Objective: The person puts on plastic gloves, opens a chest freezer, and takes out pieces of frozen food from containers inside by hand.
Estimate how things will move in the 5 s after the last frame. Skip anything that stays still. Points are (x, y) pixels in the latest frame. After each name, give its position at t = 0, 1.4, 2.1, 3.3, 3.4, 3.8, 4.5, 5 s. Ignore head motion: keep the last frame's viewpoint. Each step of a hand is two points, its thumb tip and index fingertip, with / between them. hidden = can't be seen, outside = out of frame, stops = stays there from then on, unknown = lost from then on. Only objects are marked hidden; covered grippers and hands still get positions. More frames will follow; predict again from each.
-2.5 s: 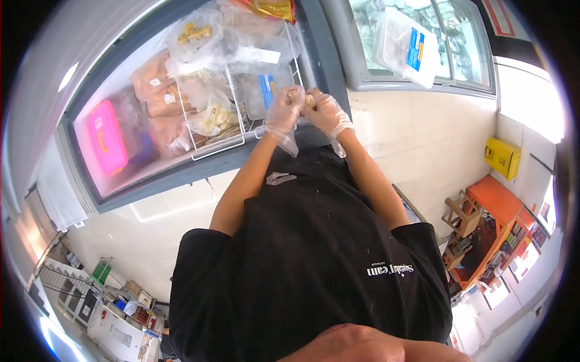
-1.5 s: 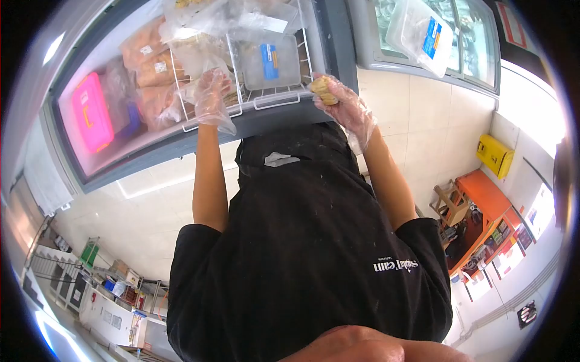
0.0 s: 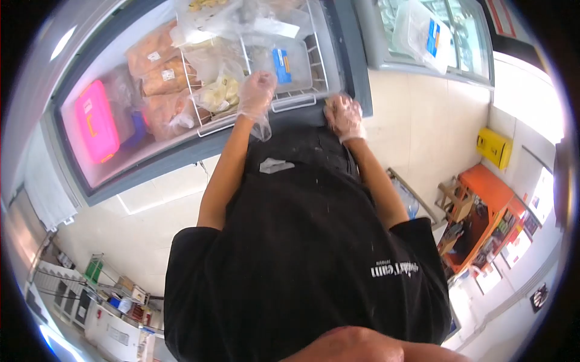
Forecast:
handful of yellowish frozen food pieces: (333, 107) (313, 72) (310, 59) hidden hidden hidden (339, 66) (363, 65)
clear plastic bag with white label: (276, 29) (276, 29) (281, 39) hidden hidden (269, 63) stops
left hand: (276, 79)/(272, 78) (271, 80)/(269, 72) (275, 62)/(265, 52) (340, 28)/(333, 35) (334, 24)/(326, 33) (318, 18)/(318, 31) (323, 44)/(320, 52) (347, 56)/(345, 48)
right hand: (328, 106)/(333, 97) (309, 73)/(310, 69) (320, 83)/(320, 72) (341, 39)/(327, 39) (339, 38)/(330, 41) (329, 25)/(332, 32) (336, 47)/(323, 55) (412, 42)/(426, 30)

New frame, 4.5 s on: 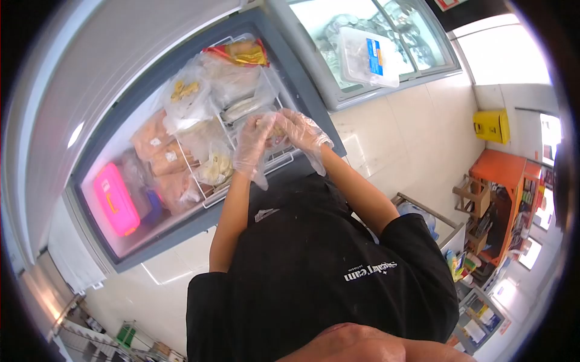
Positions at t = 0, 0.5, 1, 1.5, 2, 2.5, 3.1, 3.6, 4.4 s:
handful of yellowish frozen food pieces: (276, 132) (300, 121) (348, 69) hidden hidden hidden hidden hidden hidden
clear plastic food container with liner: (365, 60) (365, 60) (365, 60) (365, 60) (365, 60) (365, 60) (365, 60) (357, 40) (343, 48)
clear container lid with blue label: (372, 57) (372, 57) (386, 39) (393, 26) (440, 34) (397, 42) (389, 50) stops
left hand: (266, 116)/(270, 120) (293, 116)/(291, 109) (353, 76)/(353, 63) (365, 56)/(362, 50) (345, 70)/(342, 67) (341, 73)/(338, 66) (349, 58)/(342, 45) (350, 62)/(345, 62) (343, 86)/(347, 81)
right hand: (275, 116)/(272, 122) (351, 74)/(360, 54) (361, 56)/(362, 46) (398, 37)/(399, 33) (445, 25)/(444, 29) (424, 52)/(422, 53) (423, 63)/(425, 62) (376, 48)/(380, 40) (359, 54)/(358, 52)

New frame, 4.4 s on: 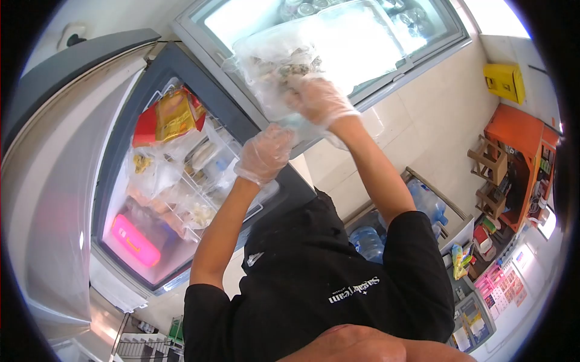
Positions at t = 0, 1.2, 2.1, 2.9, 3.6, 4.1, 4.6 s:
handful of yellowish frozen food pieces: hidden (239, 186) (261, 134) hidden hidden (282, 95) (247, 90)
left hand: (284, 145)/(288, 137) (242, 166)/(241, 152) (289, 103)/(279, 84) (280, 85)/(268, 72) (304, 79)/(295, 73) (268, 59)/(262, 60) (233, 73)/(238, 73)
right hand: (294, 93)/(297, 84) (293, 84)/(297, 64) (307, 87)/(302, 65) (285, 78)/(291, 61) (298, 85)/(300, 69) (331, 47)/(338, 39) (318, 80)/(305, 64)

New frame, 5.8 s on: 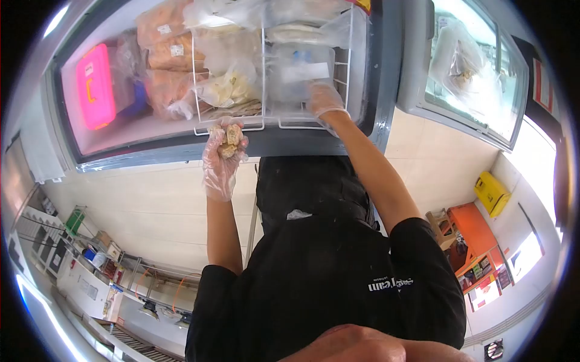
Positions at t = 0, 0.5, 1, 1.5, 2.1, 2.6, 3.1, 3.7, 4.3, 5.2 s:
handful of yellowish frozen food pieces: (230, 141) (239, 151) (241, 152) (281, 115) (258, 81) (251, 100) (256, 103) (254, 117) (355, 137) (438, 94)
clear container lid with blue label: (489, 89) (489, 89) (489, 89) (489, 89) (489, 89) (489, 89) (489, 89) (489, 89) (489, 89) (467, 63)
clear plastic bag with white label: (301, 72) (295, 70) (295, 68) (301, 56) (303, 67) (295, 54) (291, 67) (305, 72) (319, 71) (319, 71)
left hand: (218, 132)/(226, 124) (235, 145)/(240, 137) (238, 147)/(244, 139) (280, 102)/(290, 92) (256, 71)/(266, 62) (246, 92)/(251, 81) (252, 94)/(255, 84) (250, 111)/(252, 96) (362, 126)/(359, 104) (446, 84)/(441, 71)
right hand: (308, 97)/(307, 83) (315, 72)/(310, 49) (307, 66)/(307, 56) (321, 37)/(334, 25) (317, 92)/(316, 87) (305, 72)/(303, 53) (305, 82)/(300, 65) (325, 99)/(331, 73) (498, 104)/(497, 99) (485, 96)/(490, 95)

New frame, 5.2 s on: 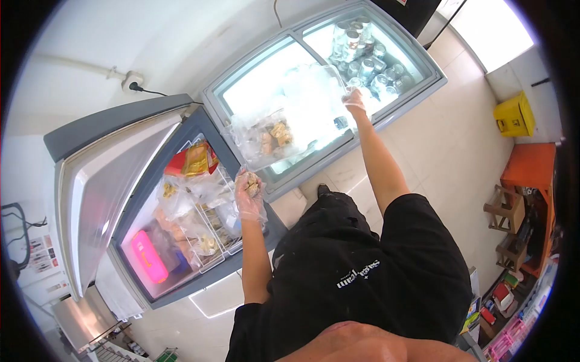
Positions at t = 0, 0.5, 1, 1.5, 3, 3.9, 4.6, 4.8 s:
handful of yellowish frozen food pieces: (253, 186) (246, 196) (239, 206) (231, 190) (240, 128) (219, 152) (218, 208) (211, 243)
clear plastic food container with liner: (267, 138) (267, 138) (267, 138) (267, 138) (267, 138) (265, 139) (261, 150) (247, 155)
clear container lid with blue label: (315, 96) (282, 61) (265, 131) (261, 134) (259, 131) (263, 132) (258, 142) (245, 149)
left hand: (246, 177)/(244, 171) (239, 189)/(238, 183) (233, 201)/(232, 194) (225, 187)/(227, 179) (240, 120)/(240, 115) (215, 149)/(214, 143) (211, 204)/(209, 197) (202, 241)/(201, 235)
right hand: (342, 100)/(344, 92) (327, 61)/(328, 56) (292, 155)/(272, 154) (274, 158)/(264, 149) (269, 121)/(268, 104) (266, 109)/(278, 97) (275, 132)/(278, 125) (261, 135)/(265, 130)

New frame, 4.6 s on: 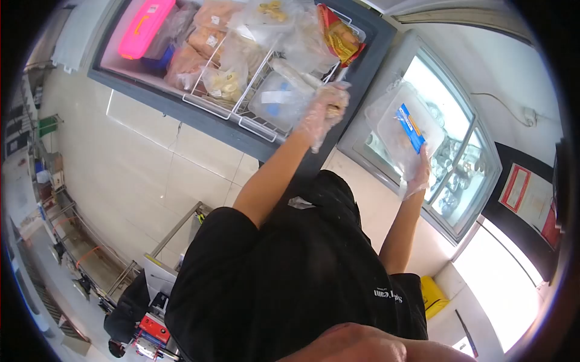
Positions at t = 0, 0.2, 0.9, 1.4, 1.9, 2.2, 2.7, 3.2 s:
handful of yellowish frozen food pieces: (334, 107) (270, 109) (186, 159) (140, 138) (133, 219) (123, 222) (75, 190) (83, 230)
clear plastic food container with liner: (402, 130) (407, 128) (272, 100) (272, 100) (272, 100) hidden hidden hidden
clear container lid with blue label: (410, 127) (413, 125) (273, 98) (273, 98) (273, 98) hidden hidden hidden
chest freezer lid: (444, 9) (444, 9) (444, 9) (444, 9) outside (62, 52) (55, 114) (55, 114)
left hand: (339, 97)/(341, 88) (267, 96)/(270, 88) (177, 151)/(180, 143) (127, 131)/(138, 122) (123, 220)/(125, 212) (116, 220)/(115, 216) (69, 189)/(72, 185) (82, 234)/(82, 229)
right hand: (424, 145)/(423, 138) (430, 142)/(426, 136) (293, 73)/(302, 65) outside unknown

